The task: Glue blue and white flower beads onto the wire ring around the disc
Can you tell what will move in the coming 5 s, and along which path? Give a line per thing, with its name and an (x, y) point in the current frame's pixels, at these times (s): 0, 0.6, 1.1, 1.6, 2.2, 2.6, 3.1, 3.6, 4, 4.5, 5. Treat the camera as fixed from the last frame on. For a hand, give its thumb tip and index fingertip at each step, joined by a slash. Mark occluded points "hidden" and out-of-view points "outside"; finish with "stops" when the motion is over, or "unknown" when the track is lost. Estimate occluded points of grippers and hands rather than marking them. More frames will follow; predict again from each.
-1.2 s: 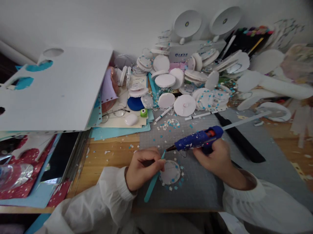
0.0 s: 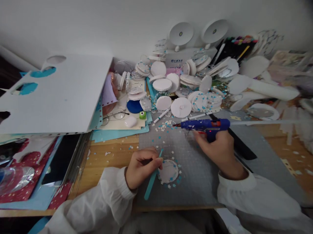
blue hot glue gun: (206, 126) (223, 133) stops
teal tweezers: (154, 176) (151, 176) (151, 176) (149, 167) (200, 135) (191, 138) (189, 142) (187, 145) (189, 152) (183, 143) (180, 141)
left hand: (164, 158)/(161, 173) (161, 156)/(159, 170) (157, 154)/(159, 167) (148, 146)/(151, 152) (155, 146)/(160, 152) (165, 157)/(163, 163) (166, 159)/(166, 163) (167, 159)/(167, 164) stops
right hand: (197, 132)/(204, 131) (216, 138)/(227, 135) (229, 177)/(223, 163) (155, 159)/(147, 155) (187, 139)/(187, 139) (185, 141)/(185, 142) (182, 147)/(183, 147) (181, 151)/(181, 149) (182, 157)/(180, 156) (179, 147)/(179, 147) (176, 145)/(177, 146)

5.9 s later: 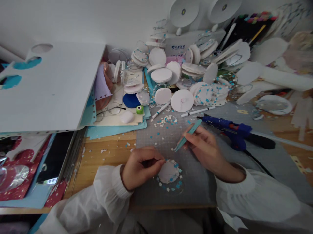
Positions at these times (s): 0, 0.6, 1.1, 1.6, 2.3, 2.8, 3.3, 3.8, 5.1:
teal tweezers: (188, 135) (179, 142) (178, 143) (189, 135) (185, 149) (183, 150) (182, 151) (182, 149) (184, 146)
left hand: (166, 161)/(166, 167) (166, 162)/(165, 167) (167, 162)/(166, 167) (164, 159)/(165, 164) (165, 159)/(165, 164) (166, 159)/(164, 162) (167, 157)/(163, 165) (160, 146)/(164, 158) (162, 154)/(159, 160)
right hand: (185, 135)/(185, 137) (175, 143)/(178, 145) (177, 142)/(178, 144) (187, 140)/(188, 144) (172, 162)/(175, 163) (171, 162)/(176, 162) (170, 165)/(175, 164) (171, 158)/(176, 161) (172, 155)/(177, 158)

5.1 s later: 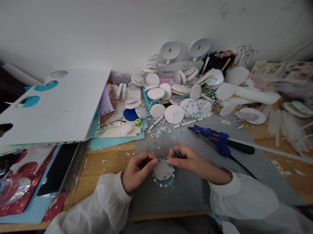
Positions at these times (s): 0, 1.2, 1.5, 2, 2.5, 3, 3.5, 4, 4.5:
teal tweezers: (177, 152) (195, 137) (193, 138) (188, 139) (181, 139) (175, 137) (181, 138) (179, 156) (179, 152)
left hand: (158, 160)/(156, 166) (157, 156)/(157, 168) (159, 158)/(157, 169) (158, 159)/(157, 166) (149, 151)/(136, 162) (152, 153)/(136, 164) (150, 151)/(139, 164) (155, 155)/(156, 154) (154, 156)/(156, 158)
right hand: (166, 161)/(172, 163) (186, 135)/(186, 133) (182, 137)/(183, 136) (179, 137)/(180, 136) (175, 138)/(175, 140) (169, 136)/(169, 137) (174, 137)/(175, 138) (173, 158)/(173, 157) (173, 154)/(175, 153)

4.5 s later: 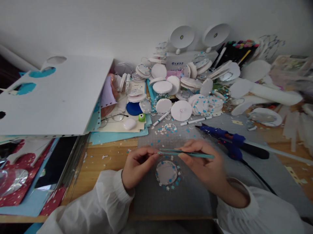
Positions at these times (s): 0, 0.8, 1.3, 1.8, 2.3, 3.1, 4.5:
blue hot glue gun: (226, 137) (226, 137) (226, 137) (226, 137) (226, 137) (201, 130) (203, 140)
teal tweezers: (188, 154) (186, 152) (182, 182) (157, 181) (145, 174) (146, 176) (139, 149)
left hand: (159, 156)/(161, 157) (161, 157)/(162, 158) (157, 156)/(156, 172) (153, 153)/(150, 169) (151, 150)/(149, 165) (155, 153)/(152, 171) (144, 141)/(145, 152)
right hand: (181, 155)/(184, 155) (180, 152)/(183, 153) (175, 173)/(169, 174) (164, 188)/(156, 186) unknown

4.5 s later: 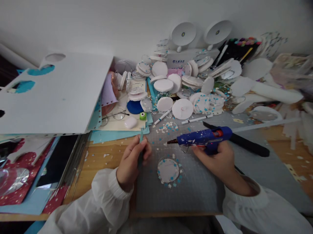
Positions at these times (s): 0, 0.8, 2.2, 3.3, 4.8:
blue hot glue gun: (204, 138) (199, 149) (203, 128) (198, 139) (198, 140)
teal tweezers: (141, 147) (144, 151) (144, 167) (151, 177) (151, 178)
left hand: (146, 139)/(147, 150) (161, 152)/(158, 155) (151, 145)/(159, 165) (161, 161)/(156, 191) (162, 161)/(155, 190)
right hand: (194, 144)/(203, 149) (192, 151)/(198, 145) (195, 140)/(202, 143) (194, 148)/(200, 147) (196, 148)/(201, 147)

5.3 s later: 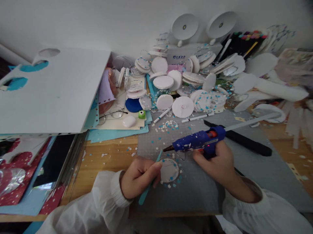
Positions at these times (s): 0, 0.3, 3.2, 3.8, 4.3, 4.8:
blue hot glue gun: (200, 140) (200, 141) (254, 140) stops
teal tweezers: (150, 179) (150, 179) (147, 180) (140, 176) (156, 176) (214, 125)
white disc with beaded wire ring: (169, 172) (169, 172) (169, 172) (169, 172) (169, 172) (163, 163)
left hand: (162, 163)/(153, 192) (162, 162)/(153, 191) (158, 160)/(158, 187) unknown

